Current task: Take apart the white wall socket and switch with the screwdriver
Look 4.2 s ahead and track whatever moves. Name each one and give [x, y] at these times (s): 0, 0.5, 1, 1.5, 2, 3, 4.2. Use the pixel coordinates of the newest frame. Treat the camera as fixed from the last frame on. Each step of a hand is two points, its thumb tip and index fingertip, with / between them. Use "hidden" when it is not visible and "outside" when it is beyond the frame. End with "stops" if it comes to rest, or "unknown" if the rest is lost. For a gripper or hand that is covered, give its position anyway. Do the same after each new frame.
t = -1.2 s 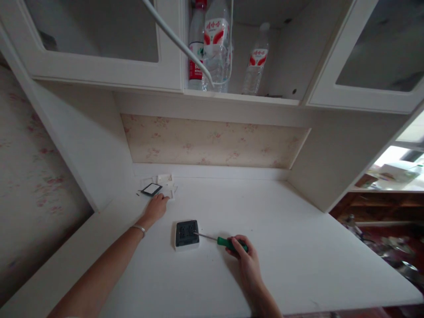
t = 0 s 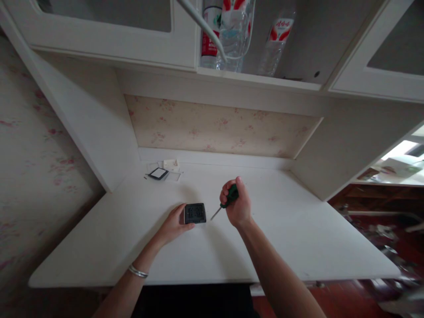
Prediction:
green-handled screwdriver: [225, 202] [202, 201] [196, 202] [193, 203] [191, 200] [190, 204] [194, 202]
white socket back box: [195, 223] [197, 227] [200, 230] [199, 231] [200, 231] [201, 231] hidden
right hand: [238, 178]/[230, 189] [204, 179]/[202, 189] [196, 182]/[195, 193] [192, 185]/[191, 195] [185, 184]/[185, 186] [188, 206]/[188, 199] [184, 198]/[196, 192]

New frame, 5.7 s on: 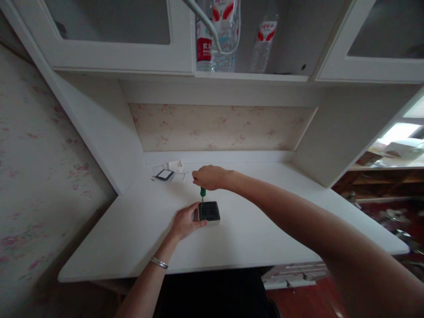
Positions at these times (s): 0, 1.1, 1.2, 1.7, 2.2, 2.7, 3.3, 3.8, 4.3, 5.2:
right hand: [195, 184]/[195, 180] [196, 188]/[192, 185] [197, 193]/[192, 186] [192, 186]/[195, 186] [196, 191]/[190, 189] [194, 190]/[194, 185] [197, 194]/[191, 185] [190, 190]/[192, 186] [199, 192]/[191, 186] [205, 188]/[196, 186]

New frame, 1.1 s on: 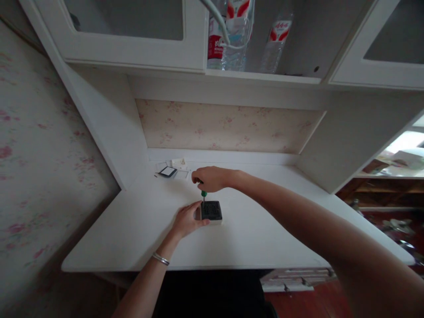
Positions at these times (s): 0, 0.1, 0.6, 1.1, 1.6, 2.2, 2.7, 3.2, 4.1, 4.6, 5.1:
green-handled screwdriver: [204, 193] [204, 192] [204, 192] [203, 192] [204, 192] [205, 192] [202, 193] [205, 192] [205, 191] [223, 190] [223, 193]
right hand: [200, 186]/[196, 183] [201, 192]/[196, 184] [197, 185]/[199, 184] [201, 190]/[194, 187] [198, 188]/[198, 184] [202, 192]/[196, 183] [195, 188]/[196, 184] [203, 190]/[195, 184] [210, 187]/[200, 184] [225, 186]/[222, 184] [223, 190]/[222, 187]

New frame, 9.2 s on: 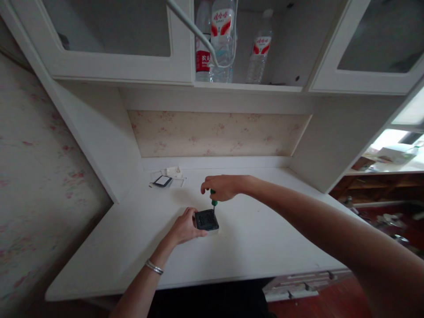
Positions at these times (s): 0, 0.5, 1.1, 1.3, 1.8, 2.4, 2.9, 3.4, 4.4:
green-handled screwdriver: [214, 201] [214, 201] [213, 199] [215, 202] [216, 198] [215, 199] [227, 188] [233, 209] [224, 218]
dark square socket module: [206, 219] [206, 219] [207, 219] [207, 220] [207, 219] [207, 219] [205, 214] [201, 207] [202, 197]
white socket back box: [209, 231] [209, 231] [210, 231] [210, 232] [209, 231] [210, 231] [207, 223] stops
right hand: [210, 198]/[203, 195] [209, 199]/[206, 193] [211, 200]/[204, 193] [212, 196]/[206, 192] [214, 200]/[209, 191] [222, 198]/[211, 199] [240, 185]/[228, 185] [240, 216]/[237, 208] [209, 194]/[205, 191]

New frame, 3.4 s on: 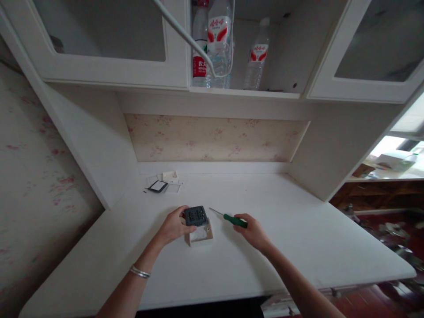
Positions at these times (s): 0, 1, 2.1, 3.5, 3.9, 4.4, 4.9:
green-handled screwdriver: [229, 218] [222, 228] stops
dark square socket module: [195, 216] [197, 203] [191, 203] [187, 206] [186, 207] [183, 211] [182, 211]
left hand: [194, 228]/[191, 208] [196, 213]/[190, 198] [187, 206]/[187, 202] [186, 207]/[186, 207] [185, 207]/[185, 207] stops
right hand: [237, 226]/[234, 217] [204, 202]/[201, 199] [198, 205]/[196, 203] [196, 191]/[196, 191] [190, 189]/[189, 188] [181, 206]/[180, 207] [182, 210]/[176, 210]

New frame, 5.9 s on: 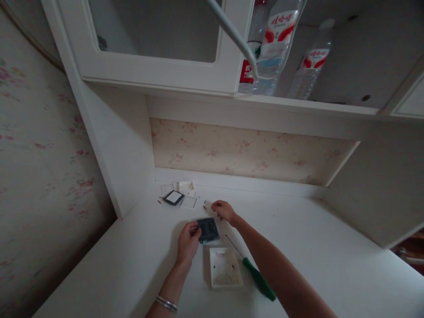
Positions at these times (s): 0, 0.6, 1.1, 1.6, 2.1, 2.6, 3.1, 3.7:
dark square socket module: [208, 230] [211, 216] [215, 195] [209, 188] stops
white socket back box: [225, 268] [225, 268] [225, 268] [225, 268] [224, 242] [218, 203] [214, 201] [214, 201]
left hand: [201, 228]/[199, 224] [203, 224]/[200, 223] [214, 235]/[214, 237] [215, 245]/[217, 244] [207, 228]/[210, 233] [208, 228]/[208, 233] [208, 229]/[209, 234] [215, 246]/[216, 248]
right hand: [213, 208]/[211, 209] [217, 210]/[219, 214] [218, 197]/[218, 198] [225, 232]/[225, 234] [233, 234]/[234, 240] [225, 204]/[229, 209] unknown

